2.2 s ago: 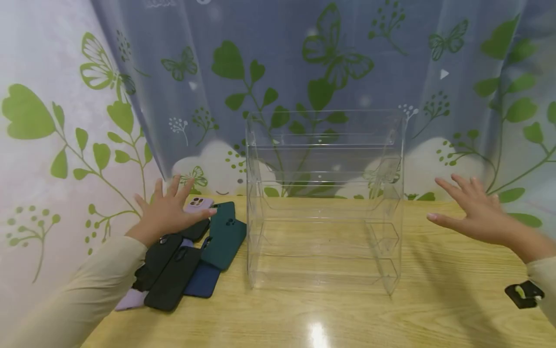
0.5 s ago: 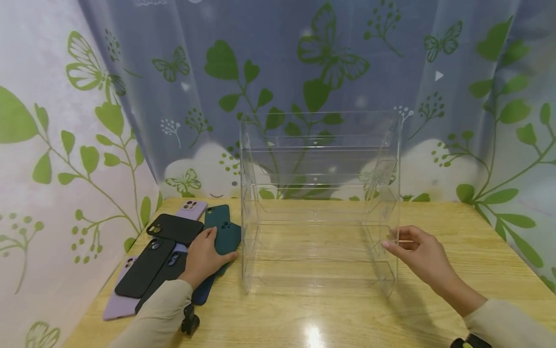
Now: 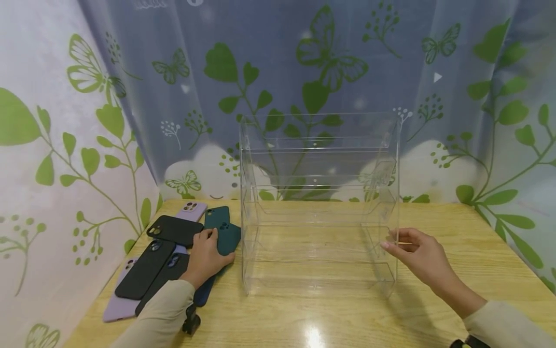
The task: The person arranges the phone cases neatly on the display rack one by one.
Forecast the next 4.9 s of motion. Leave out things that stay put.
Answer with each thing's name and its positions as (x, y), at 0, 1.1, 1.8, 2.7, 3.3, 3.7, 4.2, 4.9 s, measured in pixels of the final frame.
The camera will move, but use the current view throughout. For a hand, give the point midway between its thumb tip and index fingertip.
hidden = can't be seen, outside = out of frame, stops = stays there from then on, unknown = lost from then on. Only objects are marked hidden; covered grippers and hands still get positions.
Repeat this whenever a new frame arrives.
teal phone case: (223, 244) (197, 197) (202, 152) (255, 82) (282, 94) (288, 106) stops
left hand: (228, 237) (200, 197) (204, 147) (252, 75) (279, 88) (286, 98) (287, 103) (287, 104)

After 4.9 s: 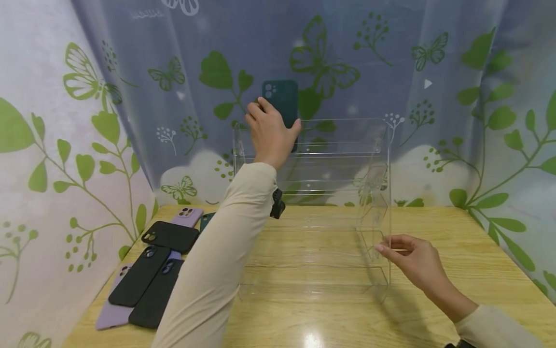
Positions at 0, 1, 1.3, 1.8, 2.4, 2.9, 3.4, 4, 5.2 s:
teal phone case: (207, 221) (207, 221) (207, 221) (207, 221) (207, 221) (207, 221) (213, 226) (212, 226) (197, 200)
left hand: (280, 110) (272, 106) (257, 105) (221, 121) (204, 164) (214, 194) (220, 213) (221, 222) (208, 196)

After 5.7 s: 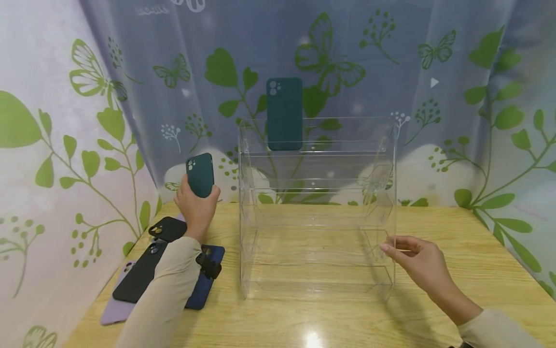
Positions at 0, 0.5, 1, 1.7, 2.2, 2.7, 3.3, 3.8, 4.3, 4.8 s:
teal phone case: (201, 180) (198, 155) (209, 137) (253, 113) (291, 95) (325, 92) (333, 103) (334, 108) (339, 110) (340, 111)
left hand: (206, 179) (203, 155) (212, 136) (253, 114) (290, 95) (321, 91) (329, 99) (331, 106) (334, 112) (337, 118)

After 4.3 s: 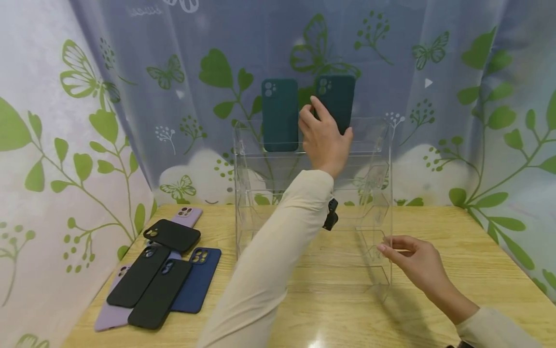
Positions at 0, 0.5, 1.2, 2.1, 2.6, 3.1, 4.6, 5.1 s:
black phone case: (161, 293) (161, 293) (161, 293) (161, 293) (161, 293) (161, 293) (172, 287) (169, 275)
left hand: (329, 113) (333, 119) (331, 118) (307, 118) (258, 146) (208, 192) (187, 270) (179, 251)

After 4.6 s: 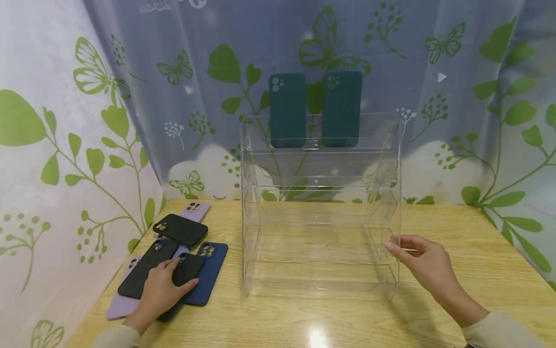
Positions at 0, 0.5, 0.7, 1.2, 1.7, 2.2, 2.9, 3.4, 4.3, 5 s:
black phone case: (180, 280) (176, 268) (176, 251) (188, 212) (207, 183) (236, 154) (278, 131) (286, 135) (289, 147) (289, 147)
left hand: (194, 264) (187, 245) (187, 229) (198, 193) (214, 163) (238, 133) (278, 111) (287, 115) (290, 130) (290, 129)

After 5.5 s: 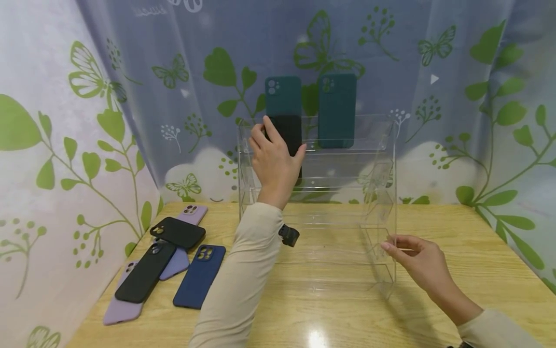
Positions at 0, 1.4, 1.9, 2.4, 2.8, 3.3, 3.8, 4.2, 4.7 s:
navy blue phone case: (199, 277) (199, 277) (199, 277) (199, 277) (202, 276) (206, 277) (205, 276) (203, 254) (193, 223)
left hand: (285, 132) (231, 150) (203, 186) (202, 232) (211, 251) (215, 256) (214, 255) (207, 236) (197, 206)

